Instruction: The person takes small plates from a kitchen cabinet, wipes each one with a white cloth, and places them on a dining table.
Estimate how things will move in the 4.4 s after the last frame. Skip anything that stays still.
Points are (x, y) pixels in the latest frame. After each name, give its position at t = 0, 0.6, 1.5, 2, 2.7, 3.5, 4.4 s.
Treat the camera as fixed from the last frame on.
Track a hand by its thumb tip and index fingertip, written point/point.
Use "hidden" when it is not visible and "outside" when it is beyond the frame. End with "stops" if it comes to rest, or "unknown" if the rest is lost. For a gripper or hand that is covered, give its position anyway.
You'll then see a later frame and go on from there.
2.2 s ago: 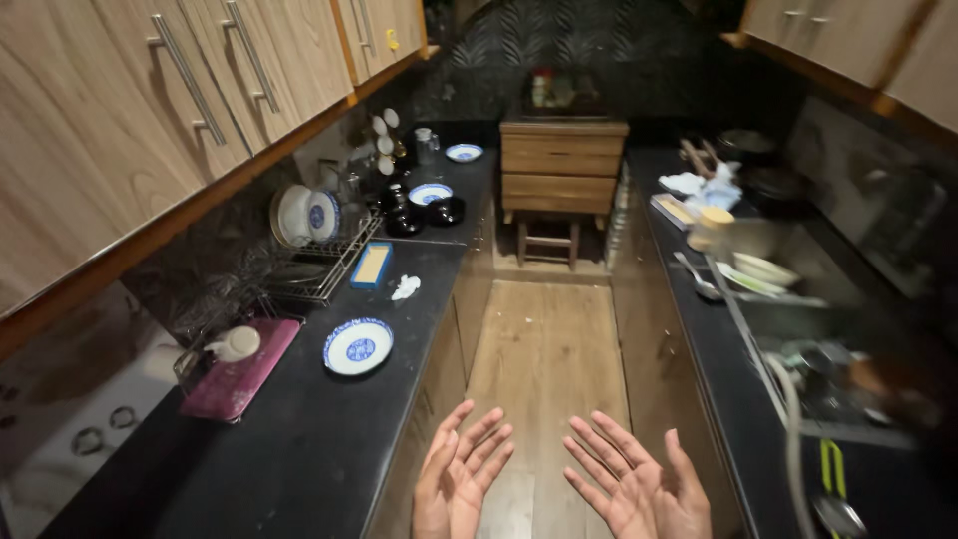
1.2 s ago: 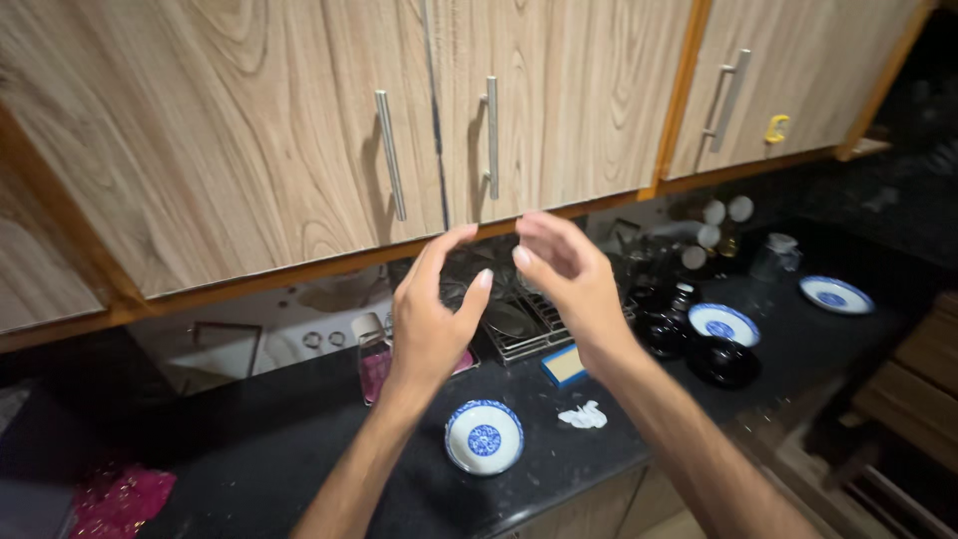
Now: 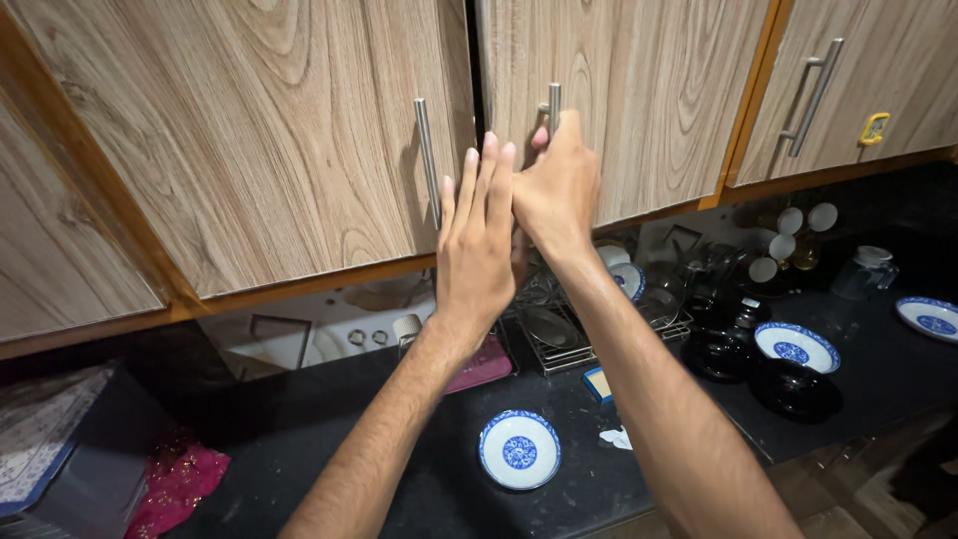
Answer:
wooden cabinet door with steel handle: (621, 108) (875, 116) (791, 137) stops
left hand: (514, 224)/(502, 149) (929, 367)/outside outside (868, 302)/outside (598, 188)/(549, 129) (586, 165)/(534, 117) (553, 155)/(574, 133)
right hand: (494, 143)/(545, 144) (913, 209)/outside outside (915, 256)/outside (628, 176)/(644, 135) (607, 150)/(617, 127) (624, 160)/(632, 136)

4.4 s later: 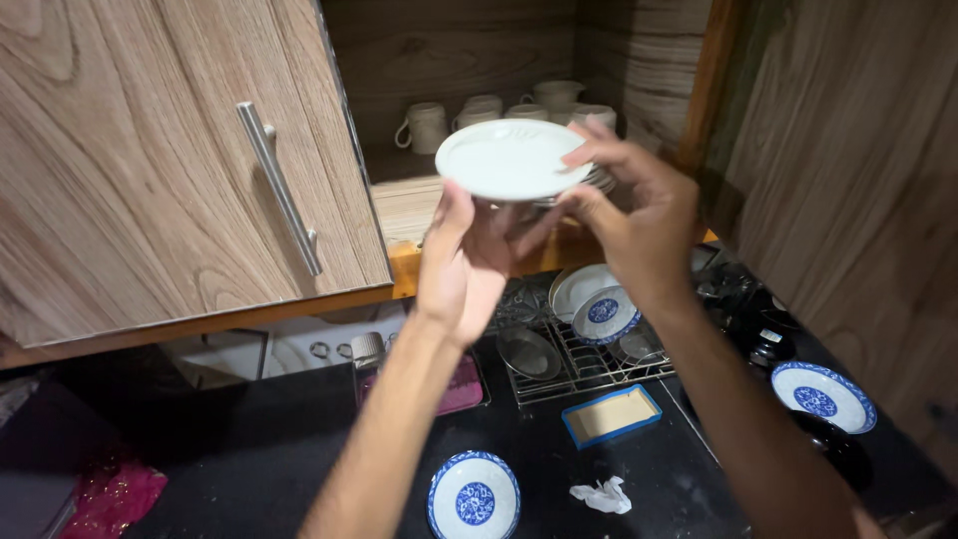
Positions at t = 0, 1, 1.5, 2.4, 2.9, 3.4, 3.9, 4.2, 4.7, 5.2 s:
small white saucer: (515, 159) (458, 290) (455, 318) (435, 322) (443, 324) hidden hidden hidden hidden hidden
small white saucer: hidden (499, 188) (454, 291) (433, 303) (441, 308) hidden hidden hidden hidden hidden
small white saucer: hidden (504, 164) (504, 164) (516, 165) (482, 182) (438, 300) (425, 292) (427, 292) (436, 297) hidden
small white saucer: hidden hidden hidden hidden hidden (482, 181) (482, 181) (522, 172) (457, 227) (410, 307)
left hand: (444, 184)/(496, 147) (378, 315)/(453, 262) (385, 320)/(454, 277) (343, 342)/(427, 273) (355, 340)/(435, 277) (395, 331)/(447, 291) (366, 335)/(419, 273) (367, 333)/(425, 269) (380, 334)/(436, 279) (384, 344)/(438, 302)
right hand: (563, 188)/(574, 156) (544, 197)/(540, 196) (501, 325)/(480, 318) (536, 194)/(527, 171) (533, 194)/(535, 195) (484, 336)/(466, 331) (523, 221)/(512, 199) (552, 198)/(545, 183) (527, 235)/(519, 244) (473, 344)/(456, 336)

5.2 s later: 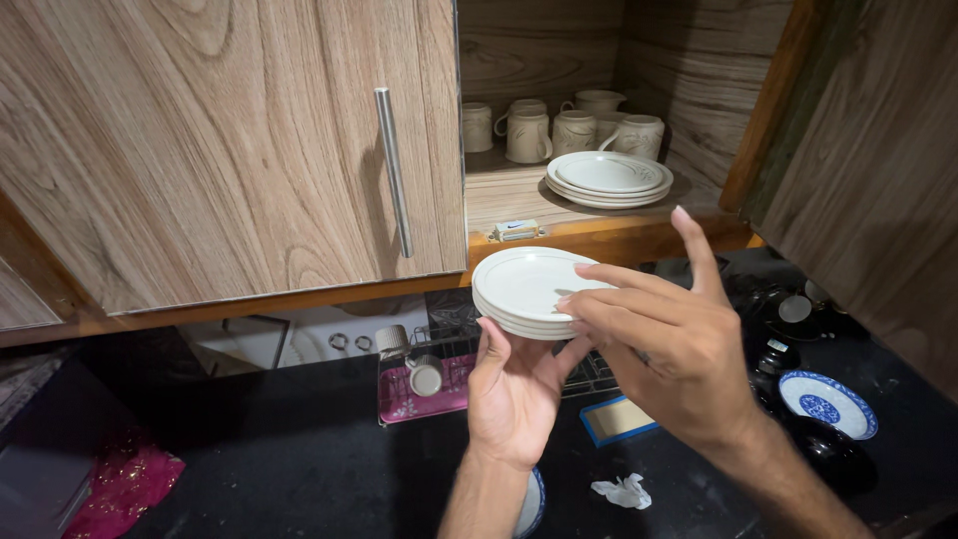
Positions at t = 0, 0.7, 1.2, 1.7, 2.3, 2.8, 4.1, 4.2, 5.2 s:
small white saucer: (540, 281) (519, 290) (518, 291) hidden hidden hidden hidden hidden hidden
small white saucer: (606, 171) (601, 171) (582, 194) (539, 294) (514, 310) (483, 318) (432, 435) (434, 448) outside
wider white plate: hidden hidden hidden (600, 178) (600, 178) (598, 175) (591, 354) (586, 387) outside
left hand: (479, 321)/(522, 286) (456, 326)/(507, 271) (461, 326)/(505, 276) (470, 333)/(516, 289) (443, 355)/(502, 295) (409, 363)/(473, 304) (371, 443)/(437, 399) (369, 456)/(426, 412) outside
right hand: (580, 322)/(571, 312) (621, 200)/(614, 187) (619, 218)/(617, 219) (588, 326)/(575, 320) (613, 211)/(609, 179) (632, 188)/(629, 180) (673, 342)/(661, 305) (664, 372)/(652, 335) outside/(629, 523)

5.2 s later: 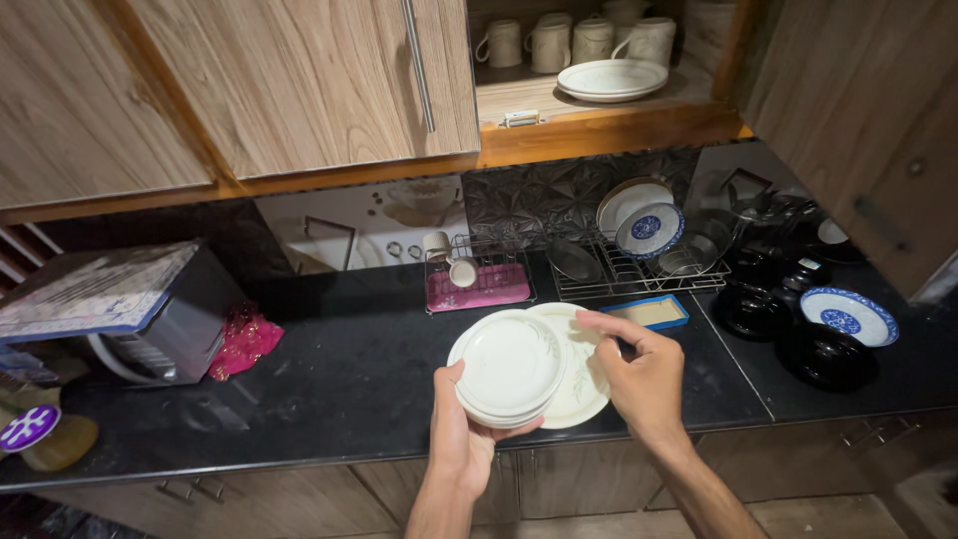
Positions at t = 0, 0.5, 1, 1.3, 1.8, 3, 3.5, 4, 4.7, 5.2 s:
wooden cabinet door with steel handle: (865, 120) (865, 120) (865, 120) (865, 120) (865, 120) (799, 89) (634, 56) (613, 60) (310, 183) (310, 183)
small white saucer: (507, 361) (519, 385) (538, 362) (530, 360) (536, 348) (539, 317) (457, 324) (445, 320) (428, 358) (302, 489)
wider white plate: (561, 367) (564, 403) (560, 392) (544, 387) (541, 372) (552, 343) (470, 340) (460, 335) (442, 372) (312, 510)
left hand: (454, 361)/(497, 352) (470, 393)/(496, 385) (501, 383)/(504, 348) (507, 379)/(503, 343) (515, 365)/(511, 324) (513, 337)/(510, 288) (437, 344)/(427, 302) (430, 342)/(413, 301) (414, 384)/(387, 342) (280, 519)/(261, 470)
right hand: (602, 342)/(582, 318) (605, 374)/(581, 344) (612, 355)/(589, 326) (600, 340)/(583, 326) (585, 337)/(578, 312) (741, 179)/(785, 121) (552, 161)/(537, 74) (548, 158)/(527, 77) (502, 212)/(516, 140) (334, 457)/(329, 420)

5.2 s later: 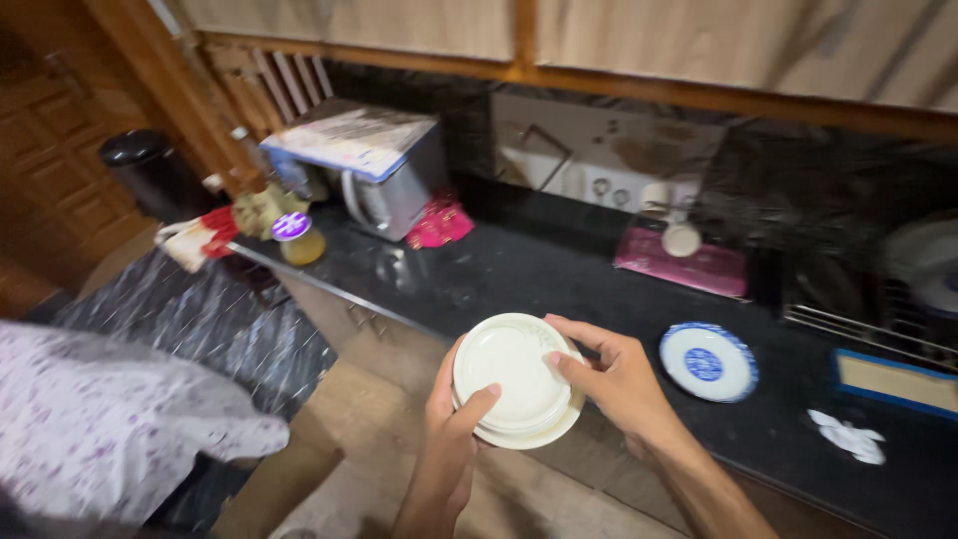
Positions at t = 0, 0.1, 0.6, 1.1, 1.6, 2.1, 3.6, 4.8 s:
small white saucer: (512, 373) (470, 387) (300, 417) (226, 332) (168, 278) (71, 244) outside outside
wider white plate: (524, 397) (479, 410) (314, 435) (238, 340) (177, 284) (75, 248) hidden outside
left hand: (495, 389)/(479, 338) (447, 404)/(437, 359) (275, 428)/(267, 403) (209, 356)/(191, 335) (155, 289)/(132, 279) (47, 249)/(31, 245) outside outside
right hand: (551, 360)/(547, 324) (503, 376)/(501, 335) (329, 399)/(323, 363) (247, 312)/(240, 296) (186, 258)/(179, 252) (93, 228)/(89, 222) outside outside

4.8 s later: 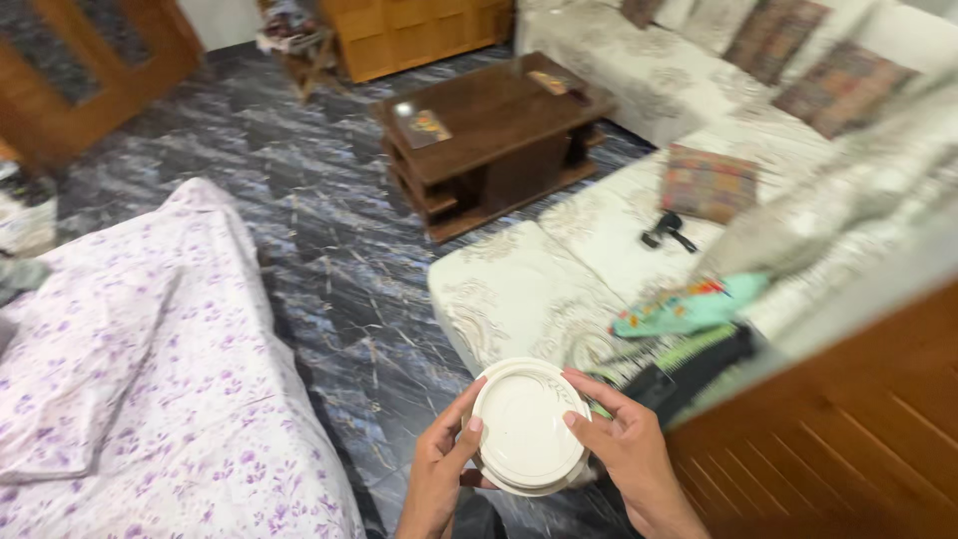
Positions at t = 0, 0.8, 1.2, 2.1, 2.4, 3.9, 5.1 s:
small white saucer: (528, 422) (339, 195) (306, 120) (205, 44) (179, 24) outside outside
wider white plate: (533, 442) (343, 203) (311, 126) (208, 47) (183, 27) outside outside
left hand: (479, 415)/(481, 382) (303, 191)/(308, 189) (275, 113)/(276, 114) (176, 36)/(179, 39) (151, 16)/(154, 20) outside outside
right hand: (566, 419)/(566, 376) (362, 181)/(361, 173) (327, 111)/(326, 105) (221, 37)/(222, 37) (195, 19)/(196, 20) outside outside

